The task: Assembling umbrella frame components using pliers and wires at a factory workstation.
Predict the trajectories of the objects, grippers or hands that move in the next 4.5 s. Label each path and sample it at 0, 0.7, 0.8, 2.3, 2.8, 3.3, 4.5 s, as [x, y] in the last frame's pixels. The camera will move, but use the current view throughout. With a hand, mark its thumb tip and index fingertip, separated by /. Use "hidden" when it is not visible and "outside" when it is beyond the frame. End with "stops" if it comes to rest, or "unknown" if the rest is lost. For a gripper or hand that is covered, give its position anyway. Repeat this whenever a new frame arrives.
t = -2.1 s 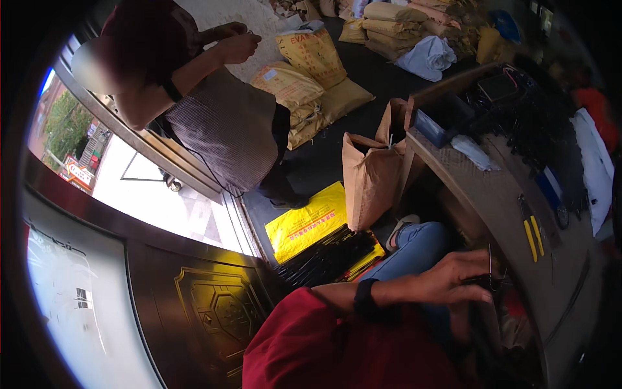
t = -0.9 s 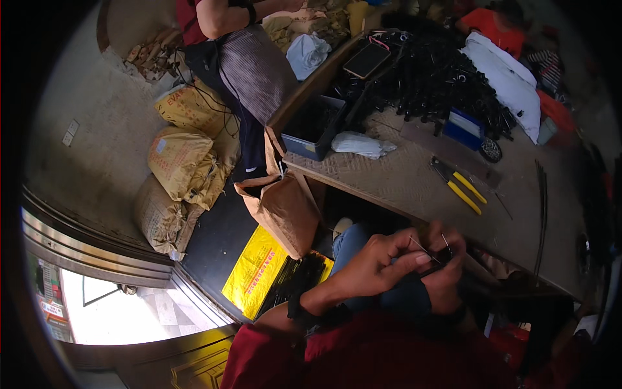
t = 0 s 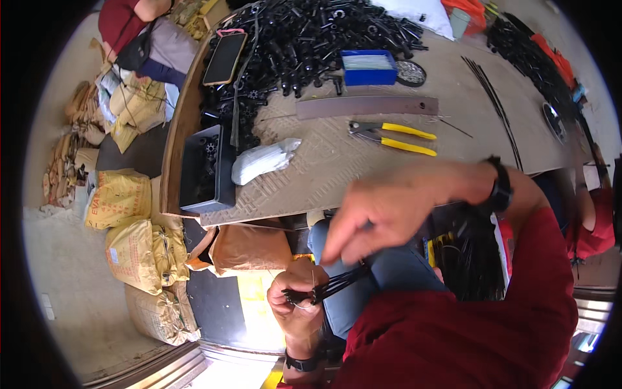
bundle of black umbrella ribs threaded on wire: [326, 288] [313, 272] [314, 273] [393, 274] [393, 270] [401, 286] [346, 318]
black plastic umbrella runner: hidden hidden hidden [391, 255] [378, 242] [381, 264] [331, 317]
left hand: [323, 309]/[312, 288] [329, 280]/[320, 257] [329, 280]/[320, 256] [382, 266]/[362, 237] [378, 261]/[361, 234] [381, 286]/[364, 253] [328, 334]/[316, 309]
right hand: [345, 256]/[328, 252] [250, 98]/[259, 88] [252, 103]/[261, 91] [402, 250]/[407, 255] [401, 245]/[402, 204] [398, 281]/[388, 260] [341, 320]/[341, 308]

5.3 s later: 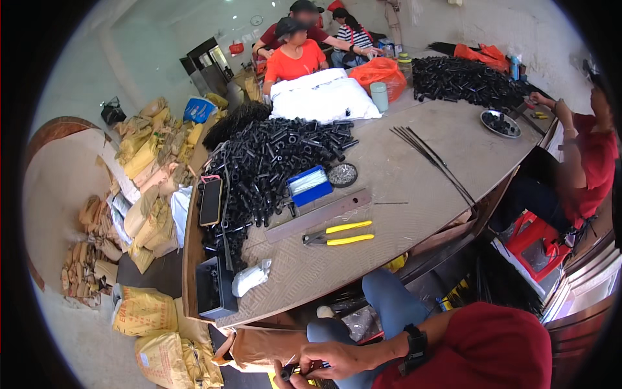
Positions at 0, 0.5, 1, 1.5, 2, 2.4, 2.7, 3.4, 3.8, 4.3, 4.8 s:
bundle of black umbrella ribs threaded on wire: [313, 367] [313, 367] [326, 369] [335, 377] [340, 379] [360, 368] [373, 369] [376, 379] [380, 387] outside [346, 381]
black plastic umbrella runner: [286, 373] [295, 377] [311, 376] [324, 383] [327, 383] [350, 373] [362, 374] outside outside outside [343, 385]
left hand: [291, 374]/[279, 361] [299, 377]/[289, 358] [315, 373]/[307, 364] [344, 383]/[333, 370] [349, 381]/[339, 374] [360, 385]/[355, 357] [383, 382]/[369, 361] outside/[350, 375] outside/[371, 376] outside/[362, 380] outside/[351, 366]
right hand: [308, 375]/[306, 367] [324, 370]/[306, 363] [329, 366]/[313, 361] [338, 372]/[328, 369] [330, 368]/[310, 366] [346, 362]/[331, 365] [358, 365]/[343, 368] unknown

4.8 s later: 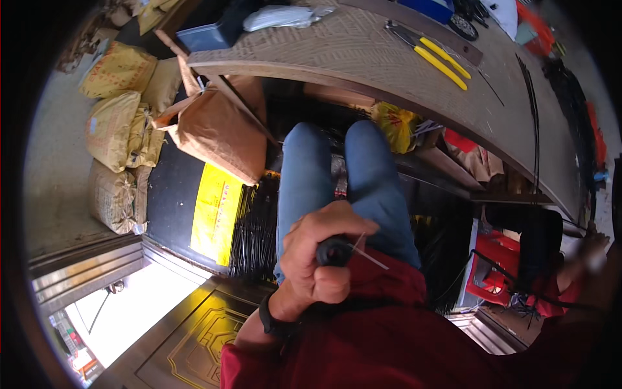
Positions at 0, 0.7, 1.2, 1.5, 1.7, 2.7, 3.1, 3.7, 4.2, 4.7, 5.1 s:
bundle of black umbrella ribs threaded on wire: [345, 248] [326, 101] [330, 142] [320, 203] [313, 242] [298, 193] [307, 192] [321, 215] [326, 202] [306, 194] [305, 177]
black plastic umbrella runner: [334, 253] [288, 119] [287, 174] [290, 224] [293, 250] [280, 196] [287, 193] [297, 230] [303, 216] [287, 198] [295, 166]
yellow-handled cutting pliers: [430, 53] [424, 55] [395, 142] [329, 209] [340, 147] [386, 170] [378, 182] [387, 213] [380, 196] [360, 195] [355, 223]
left hand: [334, 281]/[361, 223] [266, 107]/[314, 137] [276, 193]/[309, 175] [308, 255]/[304, 202] [283, 301]/[310, 231] [278, 184]/[299, 175] [274, 210]/[303, 158] [344, 267]/[330, 187] [353, 259]/[337, 184] [268, 216]/[314, 168] [254, 156]/[337, 165]
right hand: [365, 95]/[387, 62] [425, 72]/[440, 62] [347, 225]/[354, 170] [335, 242]/[343, 214] [335, 223]/[339, 210] [395, 141]/[405, 134] [395, 159]/[400, 146] [417, 227]/[412, 183] [407, 197]/[395, 181] [378, 203]/[366, 184] [393, 244]/[373, 287]

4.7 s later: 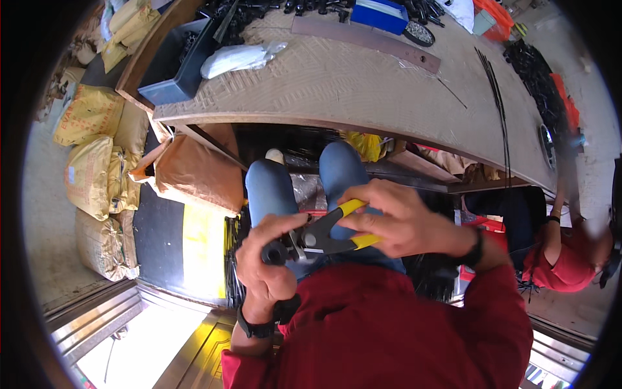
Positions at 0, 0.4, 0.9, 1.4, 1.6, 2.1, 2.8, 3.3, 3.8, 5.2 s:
bundle of black umbrella ribs threaded on wire: [290, 247] [287, 234] [285, 205] [312, 187] [305, 178] [308, 196] [308, 231] [308, 257] [309, 246] [276, 254]
black plastic umbrella runner: [274, 254] [276, 225] [231, 201] [281, 186] [282, 173] [269, 192] [284, 230] [296, 258] [295, 241] [260, 254]
yellow-handled cutting pliers: [338, 230] [338, 261] [372, 149] [418, 27] [409, 23] [415, 32] [336, 272] [337, 238] [321, 216] [335, 229]
left hand: [264, 281]/[291, 215] [239, 230]/[312, 212] [194, 206]/[246, 191] [279, 174]/[301, 180] [268, 166]/[303, 168] [245, 189]/[282, 180] [317, 273]/[304, 241] [280, 279]/[305, 227] [278, 255]/[306, 219] [230, 276]/[271, 235]
right hand: [356, 233]/[342, 220] [375, 275]/[364, 310] [367, 184]/[356, 198] [419, 43]/[427, 43] [413, 44]/[416, 41] [397, 52]/[400, 50] [327, 274]/[333, 256] [321, 255]/[326, 246] [310, 243]/[312, 225] [368, 211]/[369, 200]

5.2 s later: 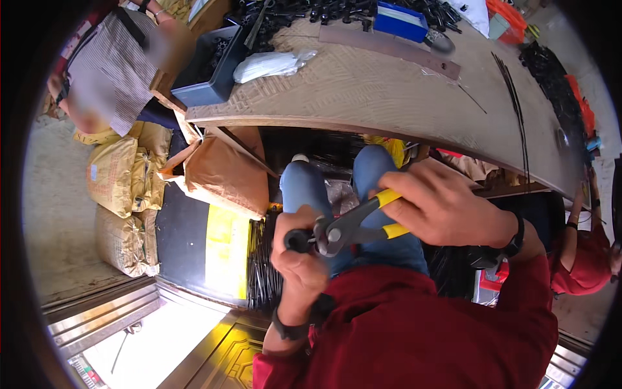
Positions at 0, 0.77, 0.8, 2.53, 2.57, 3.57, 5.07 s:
bundle of black umbrella ribs threaded on wire: [312, 240] [310, 232] [308, 233] [328, 223] [325, 224] [206, 263] hidden
black plastic umbrella runner: [296, 240] [295, 233] [293, 233] [310, 225] [309, 225] [91, 372] hidden
yellow-handled cutting pliers: [367, 221] [377, 202] [376, 203] [414, 214] [412, 215] [399, 86] [408, 82]
open brown paper sack: [222, 178] [222, 178] [222, 178] [222, 178] [222, 178] [222, 178] [208, 176]
left hand: [268, 258]/[306, 224] [277, 257]/[306, 206] [279, 259]/[305, 207] [276, 237]/[330, 213] [277, 238]/[332, 215] outside/[107, 378] [207, 135]/[209, 134]
right hand: [400, 205]/[400, 194] [408, 188]/[397, 156] [409, 189]/[398, 159] [438, 233]/[432, 221] [438, 232]/[433, 219] [407, 104]/[407, 83] [232, 170]/[223, 162]

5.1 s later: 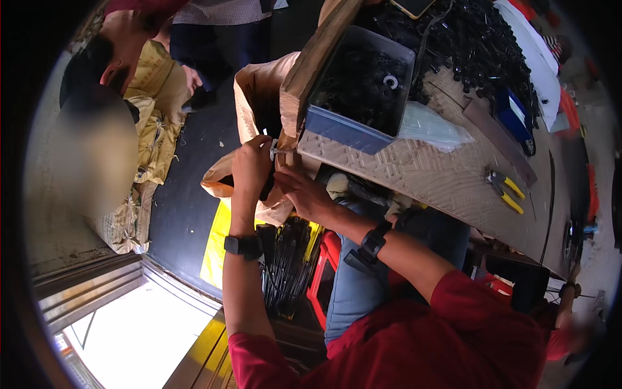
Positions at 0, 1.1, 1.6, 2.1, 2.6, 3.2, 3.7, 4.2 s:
left hand: [268, 144]/[268, 142] [260, 141]/[260, 140] [252, 155]/[252, 152] [262, 153]/[258, 155] [249, 149]/[250, 163] [240, 173]/[244, 167] [261, 153]/[264, 149] [229, 152]/[223, 154]
right hand: [288, 193]/[278, 180] [285, 188]/[277, 173] [271, 160]/[270, 153] [274, 168]/[274, 154] [272, 170]/[273, 160] [275, 161]/[279, 153] [278, 162]/[278, 154] [277, 166]/[280, 147]

